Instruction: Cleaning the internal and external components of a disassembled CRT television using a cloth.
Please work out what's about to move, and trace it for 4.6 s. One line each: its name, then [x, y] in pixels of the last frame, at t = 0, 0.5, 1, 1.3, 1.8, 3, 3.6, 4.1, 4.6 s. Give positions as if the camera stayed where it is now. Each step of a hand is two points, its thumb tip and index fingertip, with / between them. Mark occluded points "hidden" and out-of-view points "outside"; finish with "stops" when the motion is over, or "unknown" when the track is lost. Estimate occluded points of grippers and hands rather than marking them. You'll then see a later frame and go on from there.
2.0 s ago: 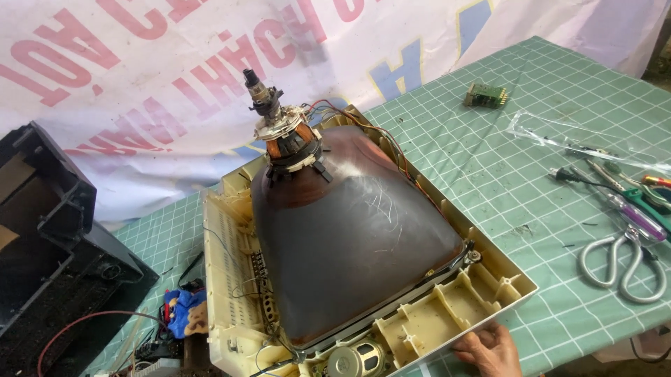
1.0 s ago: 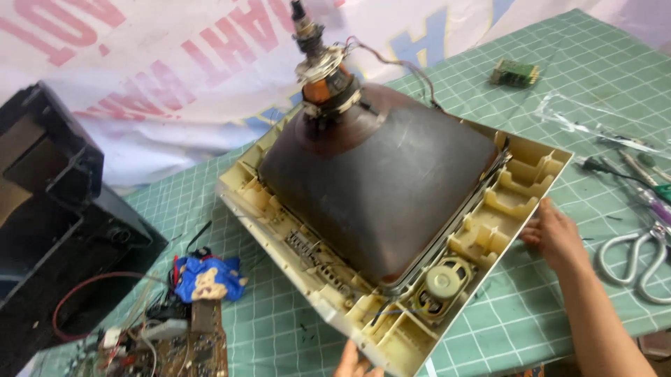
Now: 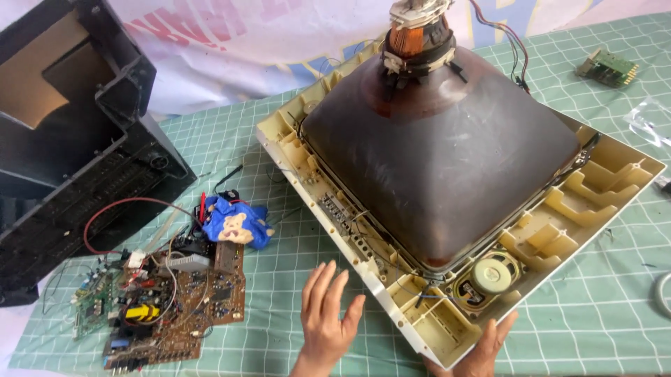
CRT picture tube in cream housing: [440, 173] [427, 163] [419, 164] [415, 162] [415, 164] [420, 154] [432, 159] [427, 153] [411, 141]
left hand: [360, 293]/[345, 275] [384, 293]/[375, 264] [324, 235]/[286, 206] [296, 212]/[276, 201] [311, 214]/[282, 201] [325, 208]/[317, 211] [313, 191]/[300, 179] [325, 184]/[296, 173] [348, 193]/[308, 191]
right hand: [424, 348]/[488, 318] [444, 350]/[502, 312] [485, 359]/[536, 300] [503, 361]/[555, 292] [515, 359]/[546, 303] [538, 338]/[563, 280] [492, 342]/[525, 298] [485, 324]/[515, 287] [538, 304]/[556, 239]

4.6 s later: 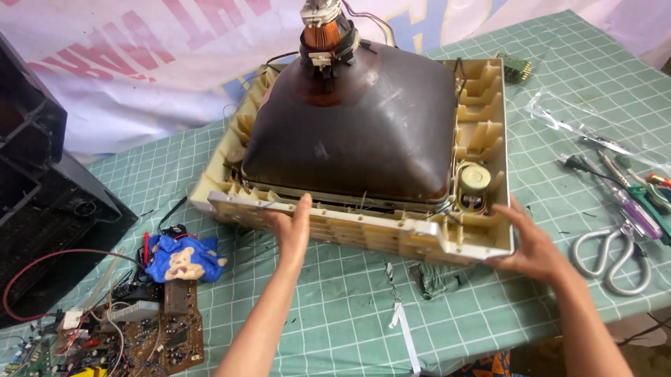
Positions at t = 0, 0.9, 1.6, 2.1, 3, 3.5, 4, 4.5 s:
CRT picture tube in cream housing: [354, 141] [366, 150] [368, 149] [367, 145] [356, 141] [357, 136] [360, 132] [368, 131]
left hand: [304, 198]/[266, 204] [298, 192]/[257, 199] [282, 195]/[257, 192] [325, 238]/[296, 205] [338, 218]/[324, 188] [335, 216]/[319, 187] [340, 216]/[324, 192] [336, 213]/[319, 195]
right hand: [488, 268]/[490, 208] [471, 273]/[487, 253] [453, 274]/[476, 264] [444, 276]/[478, 234] [483, 255]/[508, 206] [492, 241]/[510, 200] [489, 240]/[501, 228] [489, 231]/[504, 202]

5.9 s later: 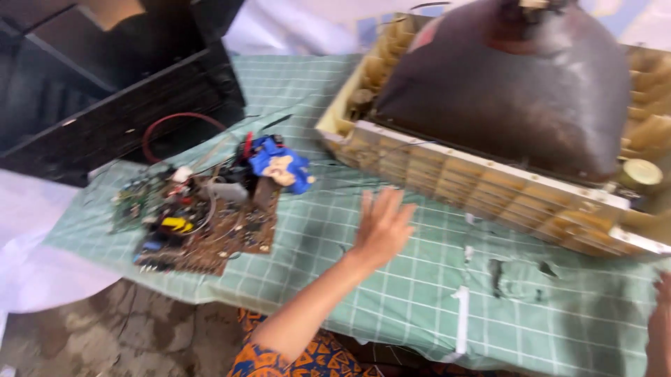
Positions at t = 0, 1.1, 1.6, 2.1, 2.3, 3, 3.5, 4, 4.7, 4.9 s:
blue cloth with teddy bear print: [281, 165] [421, 234] [408, 254] [342, 239] [385, 245] [401, 232] [321, 189] [346, 195] [378, 200] [391, 201]
left hand: [410, 223]/[410, 200] [401, 226]/[412, 223] [419, 257]/[424, 249] [351, 239]/[347, 229] [406, 257]/[394, 230] [409, 238]/[416, 232] [326, 184]/[330, 184] [346, 181]/[348, 191] [402, 201]/[409, 196] [409, 205]/[418, 197]
right hand: [663, 279]/[654, 270] [544, 338]/[556, 322] [517, 338]/[526, 322] [506, 330]/[510, 318] [510, 330]/[513, 320] [506, 325]/[509, 316] [508, 323]/[508, 318] [507, 325]/[508, 320] [516, 328]/[517, 321] [518, 326]/[519, 320]

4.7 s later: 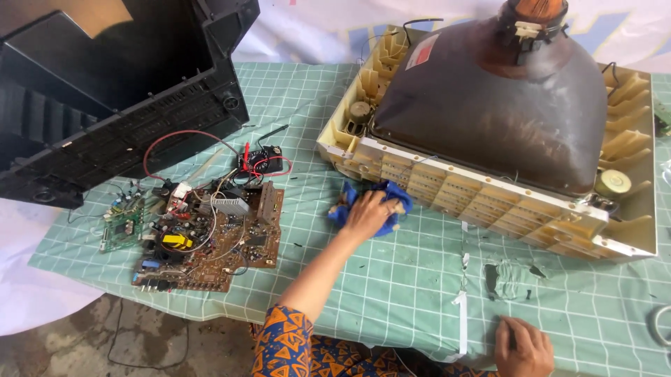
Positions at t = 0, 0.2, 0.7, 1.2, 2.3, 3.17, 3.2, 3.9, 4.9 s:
blue cloth with teddy bear print: [370, 207] [381, 208] [363, 209] [299, 198] [392, 222] [334, 215] [334, 216] [335, 218] [397, 211]
left hand: [393, 208]/[399, 203] [399, 212]/[408, 204] [374, 210]/[383, 202] [313, 198]/[315, 193] [403, 219]/[411, 211] [344, 218]/[350, 210] [344, 217]/[349, 209] [343, 219]/[349, 208] [428, 215]/[425, 212]
right hand: [505, 324]/[506, 318] [507, 323]/[508, 317] [503, 324]/[503, 319] [503, 325]/[501, 319] [507, 326]/[505, 319] [417, 163]/[415, 148] [413, 161]/[413, 149] [527, 167]/[538, 168] [534, 170]/[541, 188]

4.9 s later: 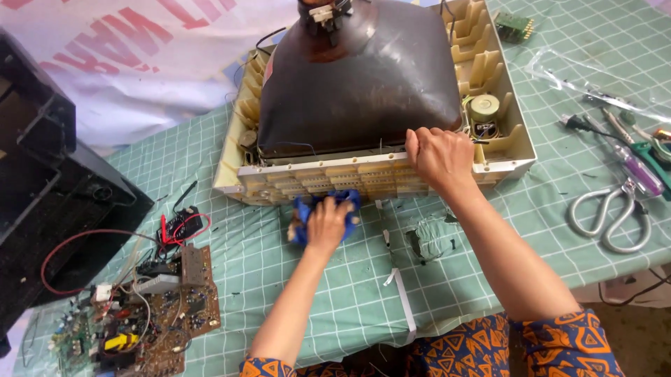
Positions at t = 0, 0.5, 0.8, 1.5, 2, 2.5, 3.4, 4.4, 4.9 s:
CRT picture tube in cream housing: [365, 96] [357, 97] [353, 100] [354, 102] [350, 100] stops
blue cloth with teddy bear print: [325, 215] [319, 219] [359, 205] [383, 203] [385, 205] [298, 222] [281, 219] [278, 199] [260, 206]
left hand: [354, 206]/[351, 205] [348, 210]/[348, 207] [382, 204]/[381, 205] [407, 201]/[406, 203] [401, 208]/[403, 209] [317, 216]/[319, 213] [293, 211]/[294, 203] [302, 187]/[296, 192] [276, 193]/[277, 188]

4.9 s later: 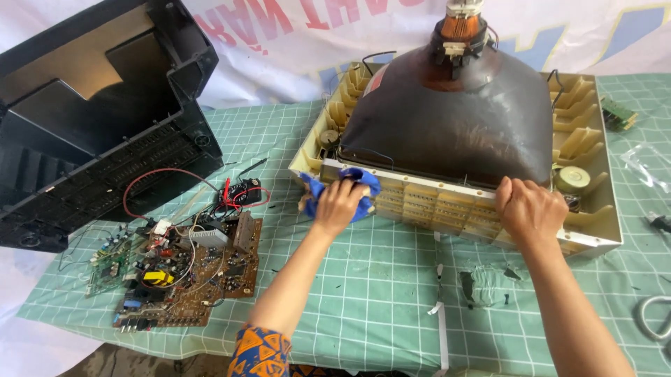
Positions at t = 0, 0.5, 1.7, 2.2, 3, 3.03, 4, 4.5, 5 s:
blue cloth with teddy bear print: [339, 195] [336, 192] [292, 196] [284, 208] [366, 200] [365, 201] [410, 207] [443, 214] [336, 225]
left hand: [356, 189]/[359, 185] [354, 186]/[354, 183] [308, 192]/[312, 188] [304, 202]/[309, 194] [396, 198]/[396, 199] [393, 198]/[393, 200] [438, 206]/[439, 205] [475, 219]/[469, 226] [357, 227]/[360, 224]
right hand: [514, 177]/[517, 200] [514, 177]/[517, 201] [516, 180]/[517, 202] [517, 180]/[517, 202] [502, 184]/[509, 202] stops

